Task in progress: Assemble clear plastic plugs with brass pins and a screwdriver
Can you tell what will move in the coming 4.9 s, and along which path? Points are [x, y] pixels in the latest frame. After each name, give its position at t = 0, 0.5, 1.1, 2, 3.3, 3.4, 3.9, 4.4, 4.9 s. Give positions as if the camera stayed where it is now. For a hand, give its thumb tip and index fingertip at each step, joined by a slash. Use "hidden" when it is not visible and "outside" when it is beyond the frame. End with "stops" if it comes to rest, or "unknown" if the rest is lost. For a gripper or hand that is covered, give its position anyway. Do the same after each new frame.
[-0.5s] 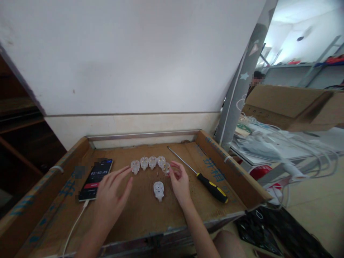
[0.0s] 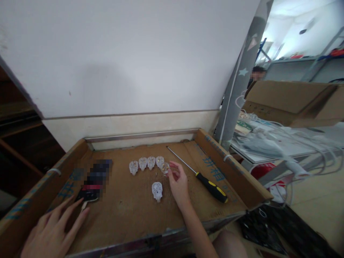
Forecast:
clear plastic plug cover: [166, 169] [166, 170] [167, 170] [160, 173] [160, 170] stops
white plug base with pins: [157, 191] [157, 191] [157, 191] [157, 191] [160, 172] stops
right hand: [169, 168]/[170, 163] [169, 170]/[170, 162] [168, 172]/[170, 162] [163, 171]/[161, 163] [166, 168]/[166, 166] [164, 170]/[164, 167] [160, 174]/[159, 167] stops

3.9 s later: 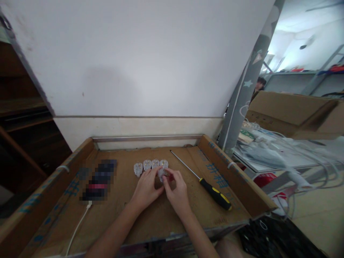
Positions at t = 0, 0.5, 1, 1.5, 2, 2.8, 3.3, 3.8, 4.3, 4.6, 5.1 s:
black and yellow screwdriver: [207, 186] [207, 186] [207, 186] [207, 186] [207, 186] [237, 207] [212, 195] [244, 203] [244, 216] [245, 217] [247, 219]
clear plastic plug cover: [162, 173] [162, 171] [163, 173] [163, 174] [150, 164] [148, 164] [146, 163] [158, 180] [158, 182] stops
white plug base with pins: [162, 176] [162, 173] [163, 175] [163, 176] [150, 166] [148, 165] [146, 165] [158, 182] [159, 183] stops
small metal screw: [160, 178] [160, 178] [160, 178] [160, 178] [160, 178] [160, 178] [160, 178] [169, 172] [164, 176] hidden hidden
left hand: [162, 184]/[163, 169] [160, 174]/[161, 167] [160, 174]/[163, 170] [161, 174]/[164, 172] [149, 165]/[150, 162] [145, 163]/[144, 159] [143, 163]/[143, 157] [154, 176]/[161, 172] [162, 180]/[164, 175] stops
right hand: [166, 177]/[164, 170] [166, 176]/[165, 168] [166, 175]/[164, 171] [166, 176]/[164, 172] [183, 181]/[189, 170] [254, 213]/[262, 209] [225, 188]/[235, 192] [280, 204]/[287, 190] [300, 230]/[286, 201] [302, 231]/[280, 204] [295, 235]/[262, 201]

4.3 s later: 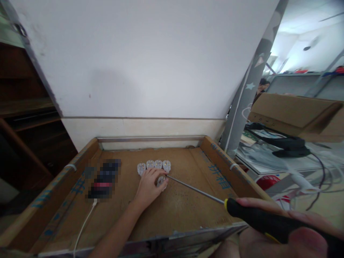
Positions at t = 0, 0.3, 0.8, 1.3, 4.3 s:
black and yellow screwdriver: [246, 214] [247, 214] [249, 216] [247, 219] [218, 192]
left hand: [165, 179]/[167, 175] [164, 178]/[166, 177] [164, 177]/[166, 177] [165, 179]/[168, 178] [166, 188]/[167, 169]
right hand: [300, 226]/[286, 199] [301, 227]/[280, 203] [295, 231]/[264, 200] [308, 247]/[291, 204] [219, 183]/[229, 181]

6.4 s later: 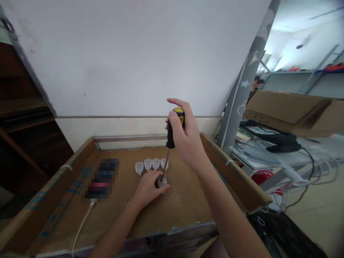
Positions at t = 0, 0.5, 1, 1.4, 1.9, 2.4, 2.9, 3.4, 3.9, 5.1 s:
black and yellow screwdriver: [171, 140] [167, 146] [168, 145] [172, 147] [167, 147] [170, 147] [174, 145] [174, 141] [171, 147] [172, 148]
right hand: [167, 109]/[166, 105] [153, 117]/[161, 119] [156, 112]/[166, 119] [161, 115]/[170, 118] [153, 113]/[164, 121] [162, 107]/[168, 119] [169, 107]/[173, 117] [166, 114]/[165, 114] [164, 133]/[160, 119] [161, 131]/[166, 120]

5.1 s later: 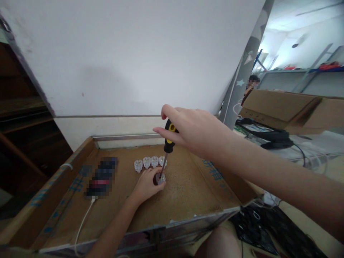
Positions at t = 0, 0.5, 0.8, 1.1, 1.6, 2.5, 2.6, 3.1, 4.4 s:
black and yellow screwdriver: [169, 145] [165, 144] [164, 144] [164, 140] [160, 144] [166, 144] [167, 142] [170, 142] [211, 142]
right hand: [159, 130]/[163, 119] [161, 133]/[156, 117] [154, 127]/[158, 115] [154, 122]/[154, 110] [147, 128]/[151, 117] [154, 122]/[158, 117] [156, 126]/[156, 118] [165, 129]/[163, 119] [213, 123]/[215, 115]

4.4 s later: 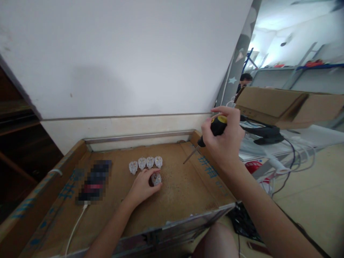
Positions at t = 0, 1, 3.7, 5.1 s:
black and yellow screwdriver: [204, 140] [203, 144] [195, 194] [197, 194]
clear plastic plug cover: [156, 179] [171, 175] [184, 162] [184, 162]
white plug base with pins: [156, 181] [171, 176] [184, 163] [184, 163]
left hand: [159, 183]/[159, 172] [174, 180]/[176, 168] unknown
right hand: [205, 121]/[207, 113] [202, 126]/[203, 120] [196, 201]/[201, 206] [194, 207]/[202, 202]

